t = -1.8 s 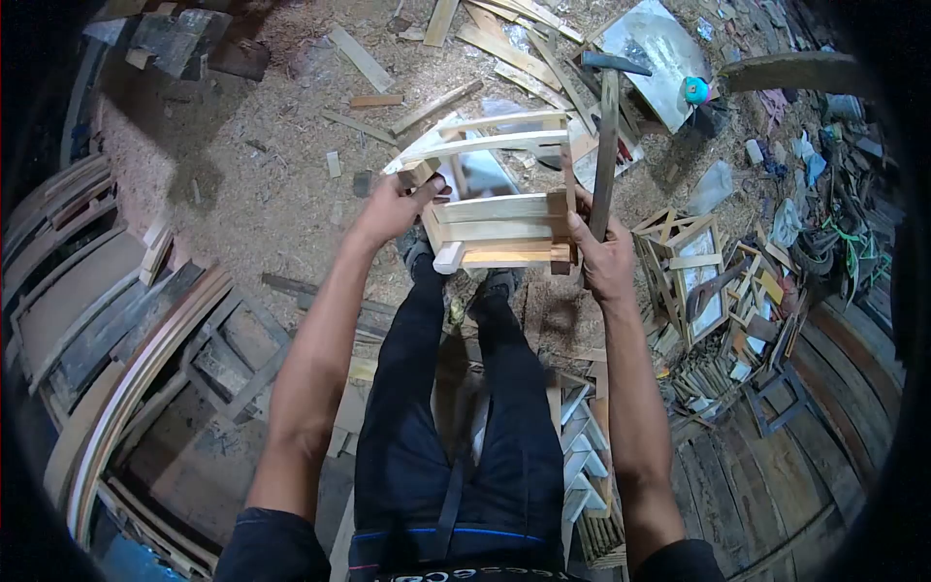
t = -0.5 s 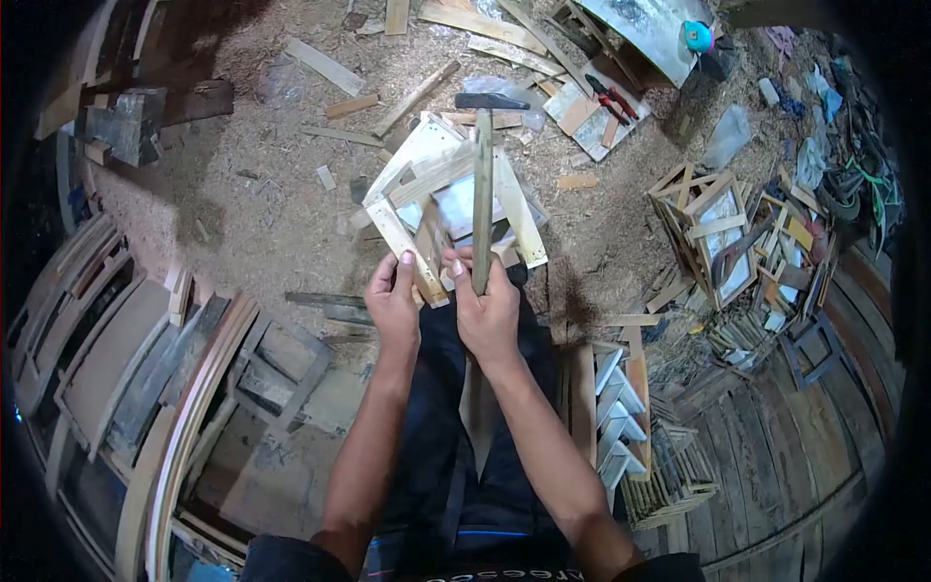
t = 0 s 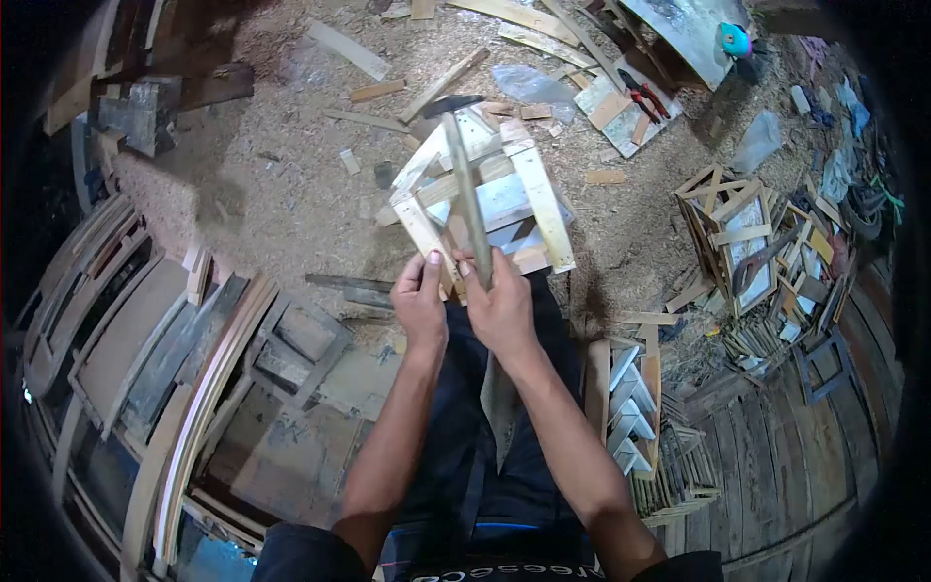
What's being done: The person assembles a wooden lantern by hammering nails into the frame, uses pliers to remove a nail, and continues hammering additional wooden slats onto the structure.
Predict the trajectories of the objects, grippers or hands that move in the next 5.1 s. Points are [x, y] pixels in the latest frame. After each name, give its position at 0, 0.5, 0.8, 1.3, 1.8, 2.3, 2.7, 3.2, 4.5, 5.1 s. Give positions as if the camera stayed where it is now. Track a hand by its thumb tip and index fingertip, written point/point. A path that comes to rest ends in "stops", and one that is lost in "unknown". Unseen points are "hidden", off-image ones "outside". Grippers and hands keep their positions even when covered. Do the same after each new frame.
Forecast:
hammer with long wooden handle: [465, 186] [478, 183] [480, 182] [482, 182] [485, 190] [474, 188] [466, 194] [454, 195] [720, 241] outside
pale wooden lantern frame: [484, 211] [479, 213] [480, 213] [483, 211] [483, 211] [486, 211] [485, 211] [486, 208] [495, 124] [495, 124]
left hand: [429, 252]/[442, 248] [434, 254]/[445, 250] [435, 253]/[445, 250] [431, 251]/[444, 248] [429, 252]/[442, 248] [433, 252]/[446, 249] [433, 251]/[446, 248] [433, 252]/[446, 247] [479, 198]/[481, 167] [658, 9]/outside
right hand: [466, 265]/[469, 255] [469, 261]/[471, 255] [470, 260]/[472, 255] [470, 257]/[472, 247] [471, 269]/[475, 258] [468, 265]/[476, 259] [465, 268]/[474, 258] [455, 269]/[468, 251] [662, 297]/[649, 302] [687, 11]/[686, 17]

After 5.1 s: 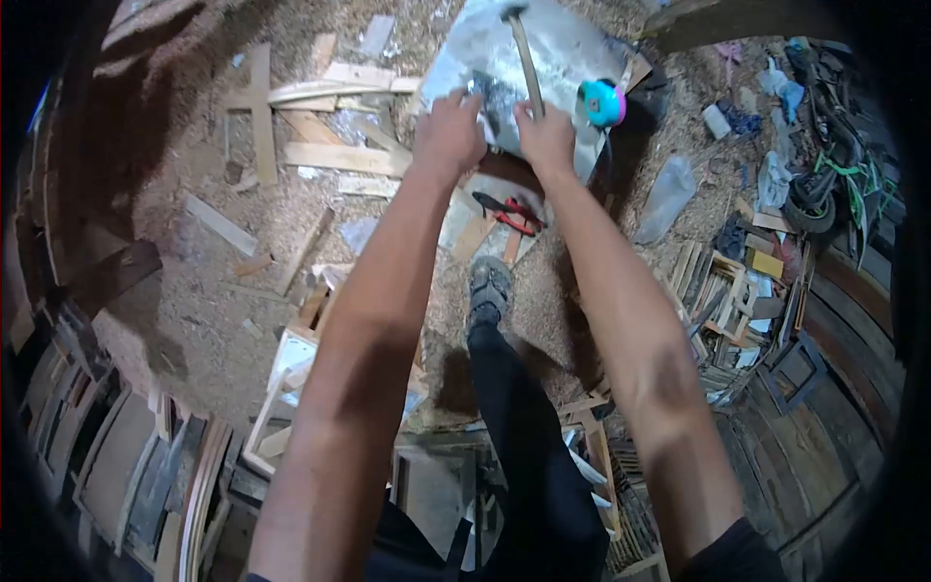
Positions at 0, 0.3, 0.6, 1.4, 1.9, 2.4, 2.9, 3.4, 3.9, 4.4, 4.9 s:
hammer with long wooden handle: [527, 65] [499, 69] [495, 65] [465, 66] [476, 63] [476, 65] [481, 70] [455, 81] [486, 62] [525, 69] [444, 346]
small nail: hidden hidden hidden hidden hidden hidden hidden hidden hidden [487, 100] [262, 389]
left hand: [477, 123]/[478, 95] [467, 126]/[480, 98] [466, 134]/[481, 102] [465, 134]/[484, 103] [454, 138]/[471, 105] [460, 137]/[472, 102] [473, 131]/[472, 96] [456, 128]/[470, 99] [467, 128]/[473, 96] [484, 100]/[485, 98] [248, 402]/[262, 368]
right hand: [519, 106]/[523, 110] [496, 103]/[504, 103] [496, 99]/[502, 98] [490, 99]/[501, 90] [489, 93]/[500, 92] [492, 105]/[504, 92] [499, 109]/[506, 97] [488, 110]/[497, 97] [497, 100]/[506, 99] [505, 98]/[501, 102] [401, 393]/[411, 367]

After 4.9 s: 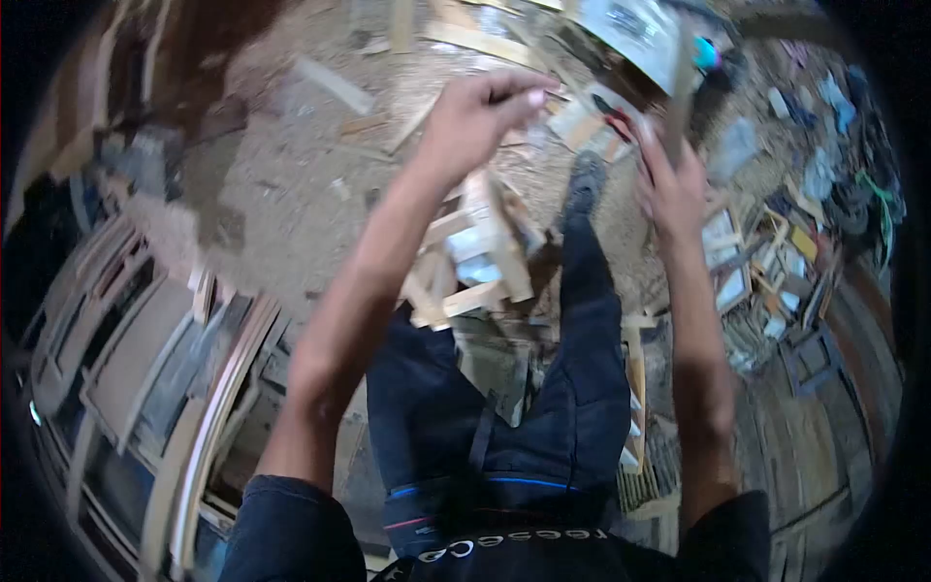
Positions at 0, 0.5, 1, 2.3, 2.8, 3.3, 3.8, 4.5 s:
hammer with long wooden handle: [678, 102] [459, 266] [441, 245] [443, 249] [441, 252] [442, 255] [437, 255] [430, 255]
pale wooden lantern frame: [465, 255] [465, 255] [464, 231] [464, 241] stops
small nail: [553, 95] [399, 294] [413, 290] [417, 290] [411, 291] stops
left hand: [542, 98]/[550, 85] [396, 299]/[401, 293] [409, 295]/[411, 287] [412, 295]/[413, 286] [406, 298]/[408, 290] [408, 298]/[409, 290] [403, 295]/[405, 288] [402, 294]/[400, 285]
right hand: [644, 130]/[638, 126] [438, 310]/[449, 296] [432, 297]/[438, 276] [431, 301]/[447, 284] stops

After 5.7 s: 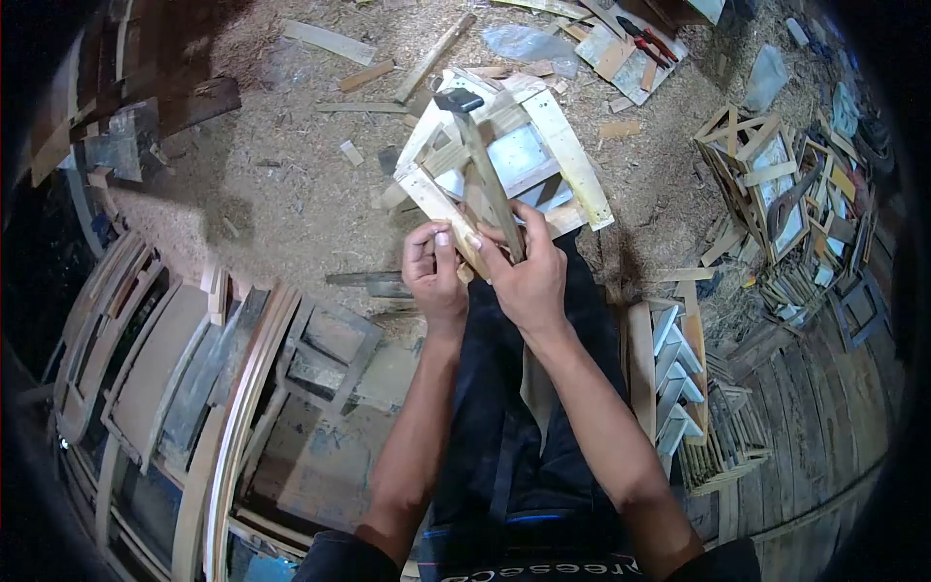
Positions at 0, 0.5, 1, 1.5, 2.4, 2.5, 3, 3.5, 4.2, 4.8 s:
hammer with long wooden handle: [486, 175] [495, 170] [493, 170] [530, 191] [528, 213] [525, 227] [526, 299] [526, 295] [523, 297] [522, 313]
pale wooden lantern frame: [502, 175] [501, 176] [505, 178] [496, 196] [500, 219] [501, 222] [495, 246] stops
small nail: [445, 227] [427, 232] [440, 237] [454, 243] [470, 226] [470, 226] [466, 247] stops
left hand: [441, 235]/[439, 227] [426, 241]/[423, 227] [452, 236]/[453, 230] [440, 250]/[431, 234] [464, 231]/[464, 232] [464, 232]/[460, 226] [465, 243]/[442, 234] [468, 242]/[437, 227] [466, 241]/[440, 227] [464, 237]/[428, 224]
right hand: [482, 238]/[507, 205] [480, 238]/[510, 207] [483, 240]/[509, 208] [518, 263]/[525, 238] [544, 279]/[545, 242] [546, 293]/[547, 257] [567, 344]/[563, 326] [573, 341]/[563, 321] [576, 342]/[562, 325] [568, 353]/[556, 346]

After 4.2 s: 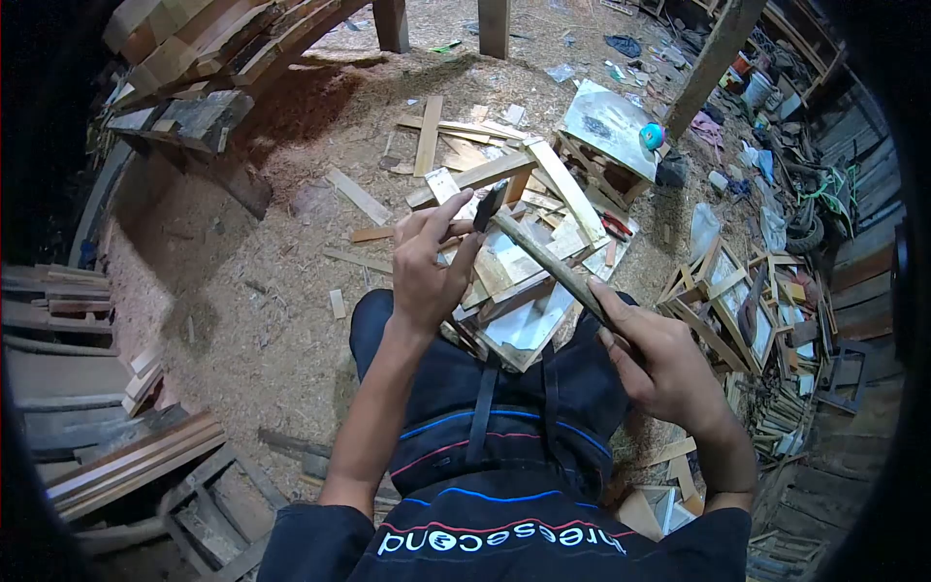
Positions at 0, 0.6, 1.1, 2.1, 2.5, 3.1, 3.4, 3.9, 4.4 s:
hammer with long wooden handle: [547, 262] [553, 247] [548, 270] [563, 187] [606, 195] [598, 197] [599, 196] [600, 197] [607, 202]
pale wooden lantern frame: [515, 227] [513, 229] [517, 227] [505, 214] stops
left hand: [481, 237]/[467, 192] [478, 237]/[458, 186] [478, 238]/[442, 180] [454, 234]/[460, 202] [471, 230]/[484, 206] [477, 227]/[484, 211] [484, 226]/[496, 212] [487, 220]/[505, 202] [484, 221]/[503, 204]
right hand: [615, 347]/[598, 276] [612, 346]/[602, 270] [607, 356]/[593, 288] [530, 272]/[555, 221] [565, 236]/[578, 229] [564, 236]/[572, 230] [565, 235]/[573, 228] [564, 237]/[573, 231] [566, 234]/[582, 231]

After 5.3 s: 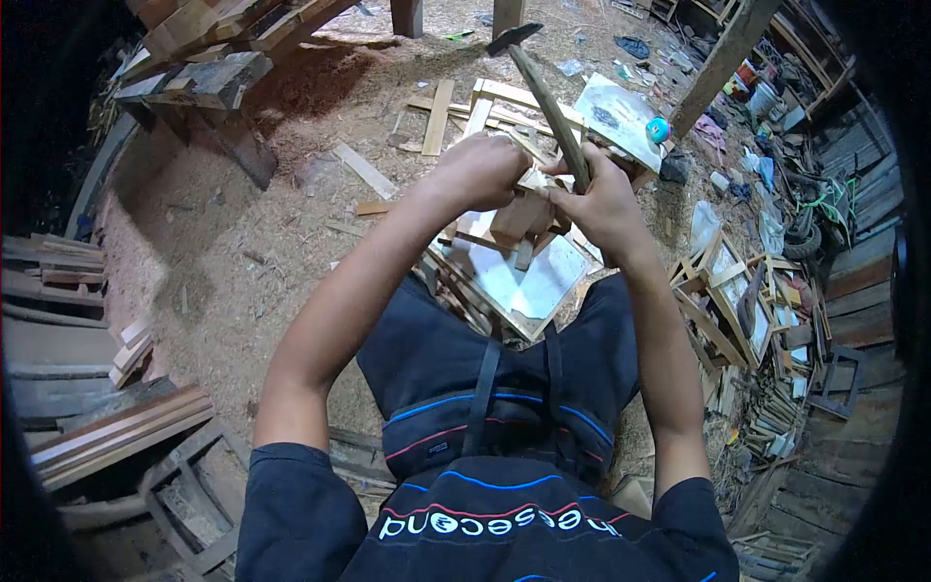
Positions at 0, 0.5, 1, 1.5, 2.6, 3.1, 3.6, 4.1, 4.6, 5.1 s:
hammer with long wooden handle: [553, 113] [548, 122] [573, 121] [522, 294] [518, 279] [508, 274] [480, 272] [494, 264] [499, 265] [514, 296]
left hand: [508, 190]/[504, 179] [510, 187]/[508, 170] [504, 186]/[507, 175] [506, 189]/[506, 177] [518, 195]/[504, 178] [516, 190]/[510, 179] [517, 187]/[513, 178] [515, 181]/[512, 178] [521, 183]/[520, 178] [526, 184]/[520, 175]
right hand: [542, 192]/[558, 165] [543, 191]/[561, 172] [558, 183]/[575, 177] [553, 328]/[562, 325] [540, 313]/[549, 316] [529, 320]/[535, 311] [482, 321]/[492, 307] [484, 309]/[490, 302] [489, 312]/[495, 302] [519, 354]/[524, 346]

